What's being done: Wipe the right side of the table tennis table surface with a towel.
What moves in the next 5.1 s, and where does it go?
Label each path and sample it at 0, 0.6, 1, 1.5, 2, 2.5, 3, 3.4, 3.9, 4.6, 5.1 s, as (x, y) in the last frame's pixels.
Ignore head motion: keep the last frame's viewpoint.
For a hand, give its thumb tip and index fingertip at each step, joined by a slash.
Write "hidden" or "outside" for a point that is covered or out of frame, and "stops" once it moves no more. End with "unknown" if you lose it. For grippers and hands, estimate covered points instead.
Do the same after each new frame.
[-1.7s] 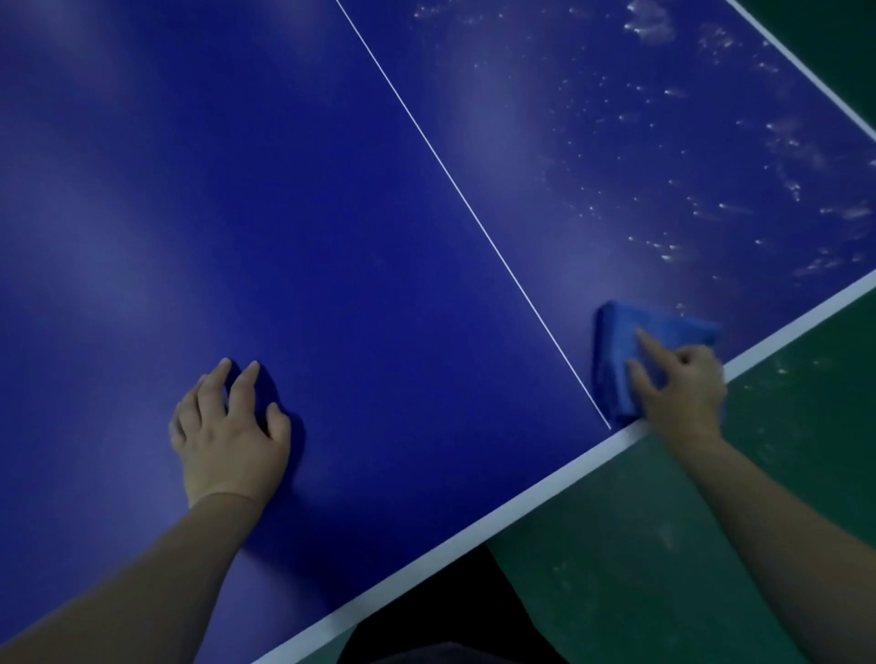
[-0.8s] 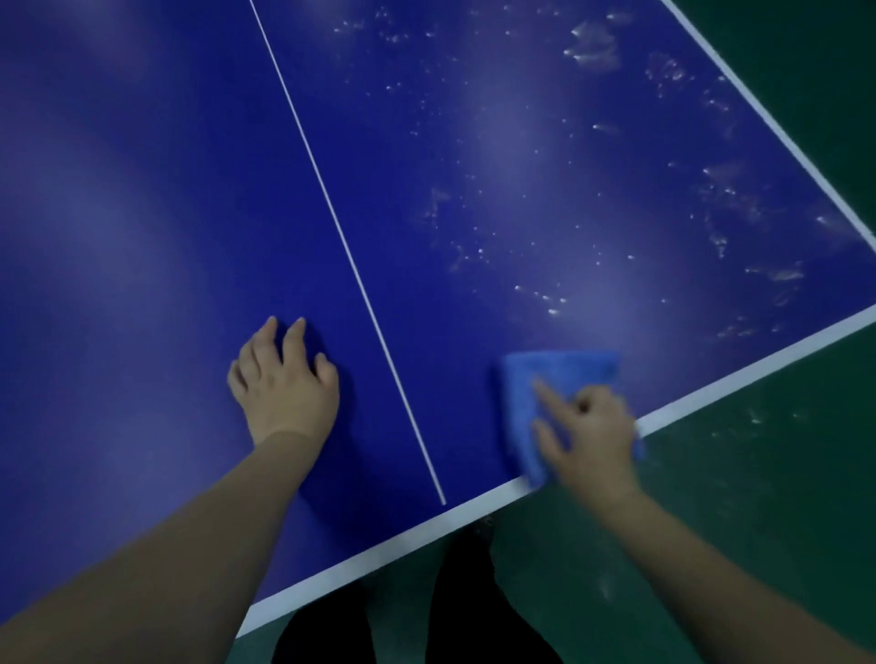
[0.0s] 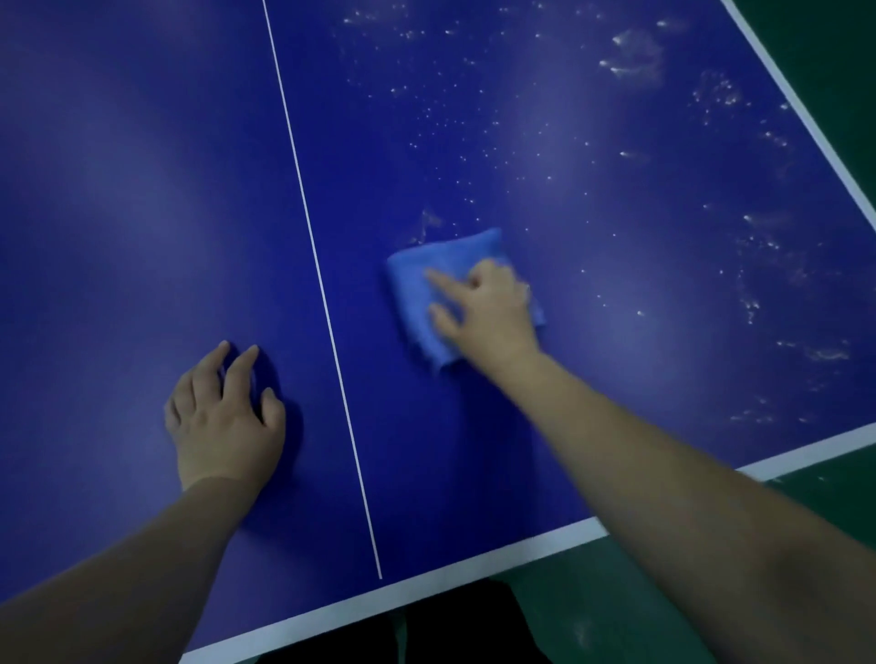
folded blue towel: (458, 296) (381, 250) (395, 268) (460, 155) (453, 115) (408, 189) (455, 248) (463, 236) (504, 261) (470, 239) (423, 212)
right hand: (454, 296)/(455, 262) (375, 252)/(369, 221) (357, 274)/(359, 243) (441, 152)/(452, 130) (456, 113)/(459, 96) (403, 195)/(398, 167) (430, 267)/(442, 242) (437, 262)/(433, 207) (452, 280)/(463, 238) (429, 270)/(431, 243) (390, 226)/(388, 195)

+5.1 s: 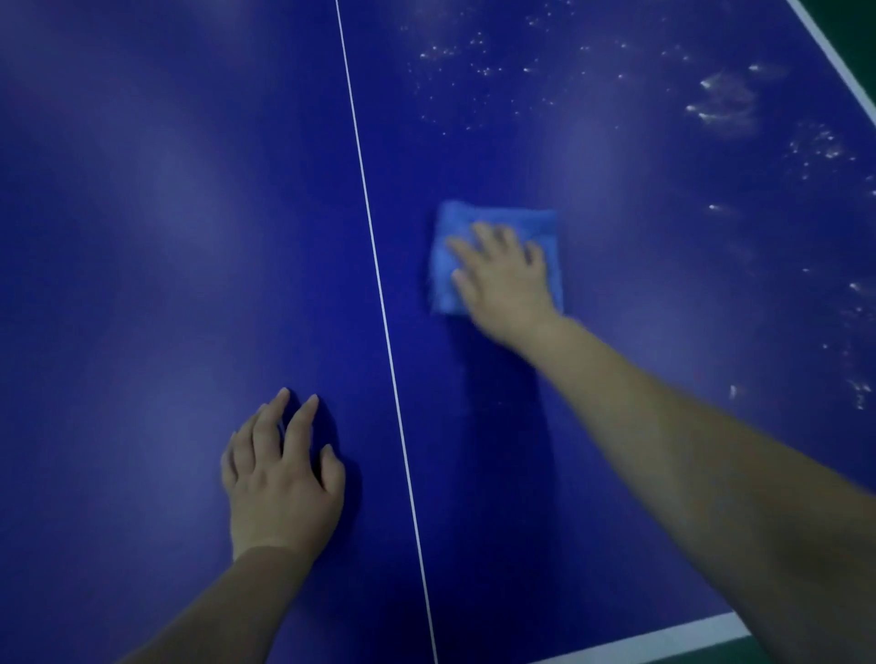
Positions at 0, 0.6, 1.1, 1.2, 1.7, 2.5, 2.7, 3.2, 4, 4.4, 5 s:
folded blue towel: (495, 260) (459, 345) (530, 335) (462, 442) (565, 370) (635, 179) (651, 248) (741, 399) (819, 471) (671, 406) (811, 430)
left hand: (320, 453)/(304, 407) (322, 452)/(304, 409) (322, 453)/(304, 405) (320, 453)/(303, 405) (321, 453)/(302, 406) (321, 449)/(303, 404) (323, 450)/(307, 403) (321, 450)/(305, 403) (513, 492)/(497, 450) (384, 546)/(357, 508) (394, 545)/(370, 505)
right hand: (460, 274)/(458, 240) (424, 374)/(414, 337) (472, 375)/(467, 334) (429, 482)/(413, 436) (504, 406)/(497, 363) (593, 192)/(605, 168) (601, 275)/(617, 241) (693, 412)/(708, 375) (777, 486)/(770, 438) (637, 426)/(635, 379) (773, 446)/(775, 403)

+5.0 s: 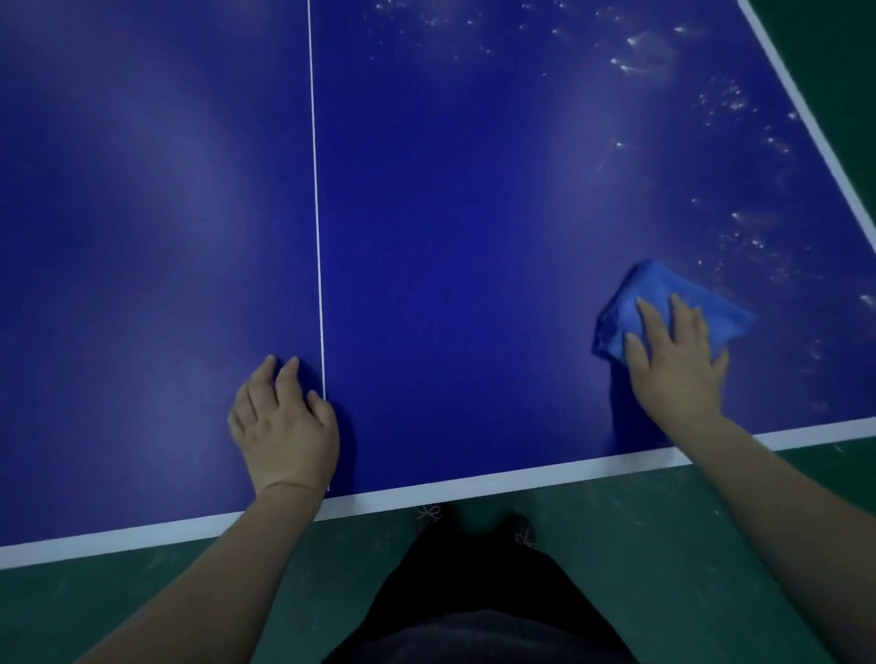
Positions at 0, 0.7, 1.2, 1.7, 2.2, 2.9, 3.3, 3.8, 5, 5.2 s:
folded blue towel: (669, 323) (816, 343) (827, 342) (831, 269) outside (814, 391) outside (856, 343) (728, 225) (720, 241)
left hand: (306, 398)/(289, 366) (501, 343)/(488, 309) (510, 338)/(495, 305) (515, 337)/(490, 305) (517, 337)/(490, 304) (518, 337)/(491, 305) (518, 337)/(492, 305) (514, 339)/(492, 304) (513, 340)/(491, 305) (502, 344)/(488, 308)
right hand: (637, 336)/(647, 306) (745, 359)/(758, 327) (792, 354)/(794, 323) (780, 294)/(784, 266) (843, 316)/(855, 290) (752, 402)/(768, 368) (856, 358)/outside (803, 355)/(820, 324) (692, 248)/(697, 215) (685, 263)/(694, 229)

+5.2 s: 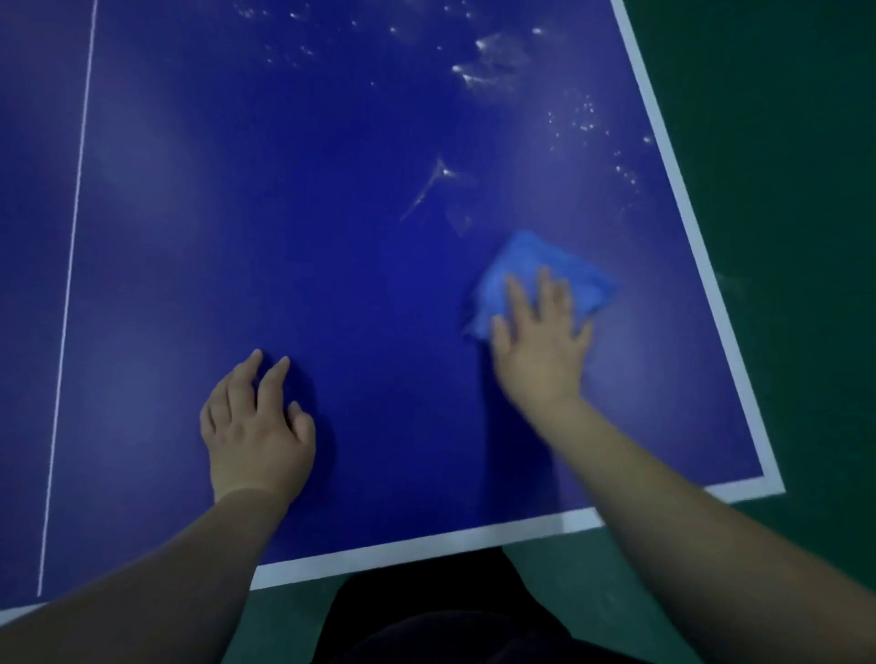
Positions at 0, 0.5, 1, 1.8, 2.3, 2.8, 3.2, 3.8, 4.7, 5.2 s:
folded blue towel: (539, 293) (573, 203) (641, 211) (613, 420) (702, 393) (625, 139) (622, 171) (593, 128) (464, 63) (548, 110)
left hand: (285, 409)/(274, 367) (288, 411)/(273, 369) (290, 410)/(274, 370) (291, 409)/(276, 367) (379, 381)/(357, 345) (534, 297)/(497, 280) (532, 298)/(496, 280) (542, 294)/(495, 285) (533, 286)/(496, 286) (543, 273)/(501, 284)
right hand: (502, 317)/(517, 276) (523, 230)/(543, 197) (603, 222)/(622, 196) (579, 454)/(587, 403) (685, 424)/(671, 378) (624, 174)/(598, 145) (628, 209)/(594, 181) (603, 168)/(569, 146) (479, 87)/(452, 67) (559, 148)/(528, 128)

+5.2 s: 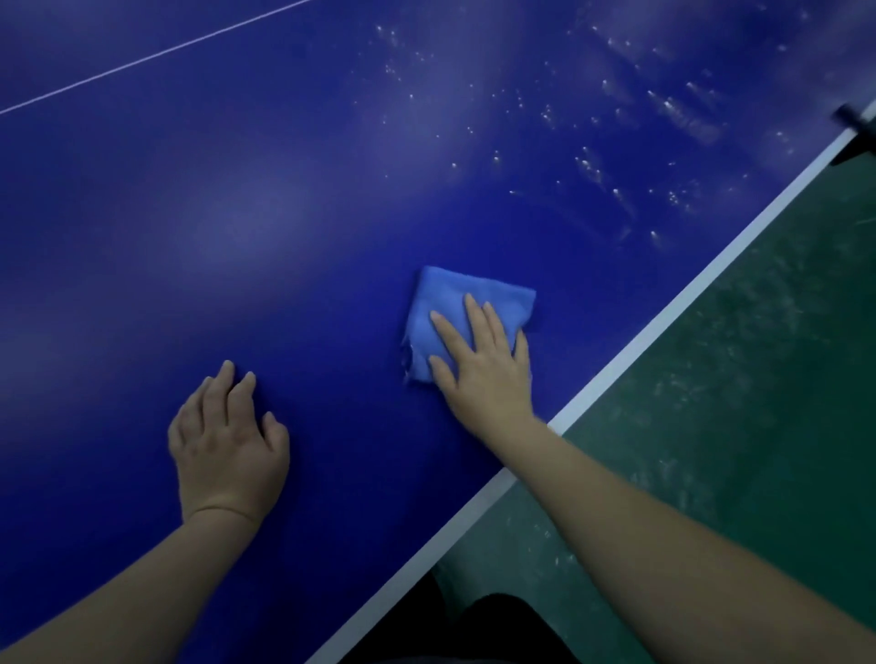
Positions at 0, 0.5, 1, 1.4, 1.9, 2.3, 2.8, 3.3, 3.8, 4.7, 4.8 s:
folded blue towel: (465, 326) (465, 411) (619, 305) (580, 314) (532, 386) (618, 322) (618, 344) (381, 525) (443, 396) (463, 392) (527, 329)
left hand: (266, 416)/(243, 385) (266, 416)/(242, 383) (264, 415)/(240, 382) (265, 416)/(240, 382) (263, 416)/(241, 382) (263, 418)/(241, 383) (264, 418)/(240, 384) (262, 417)/(239, 384) (264, 416)/(243, 383) (270, 409)/(251, 378) (285, 395)/(269, 364)
right hand: (434, 360)/(439, 319) (451, 450)/(449, 402) (580, 327)/(597, 297) (550, 339)/(557, 305) (505, 408)/(514, 382) (584, 316)/(599, 289) (602, 321)/(611, 299) (372, 555)/(353, 515) (414, 391)/(416, 356) (448, 384)/(436, 352) (502, 324)/(494, 295)

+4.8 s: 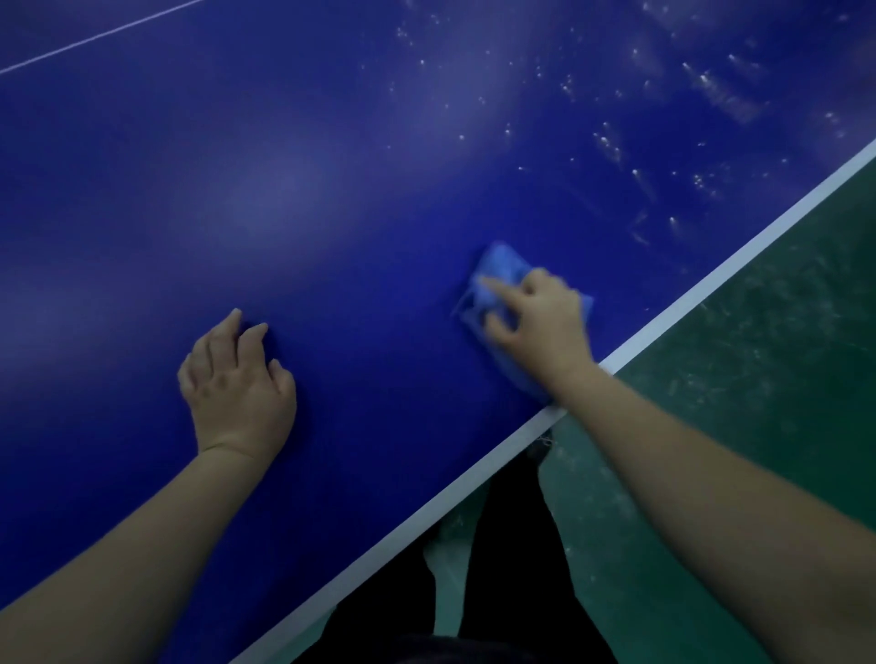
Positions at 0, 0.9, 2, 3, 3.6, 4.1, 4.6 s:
folded blue towel: (521, 315) (683, 204) (713, 252) (566, 285) (620, 303) (696, 203) (668, 153)
left hand: (268, 367)/(254, 335) (374, 284)/(348, 261) stops
right hand: (495, 309)/(490, 277) (638, 198)/(641, 176) (690, 234)/(696, 213) (552, 303)/(531, 281) (607, 321)/(588, 296) (653, 215)/(651, 195) (645, 136)/(652, 127)

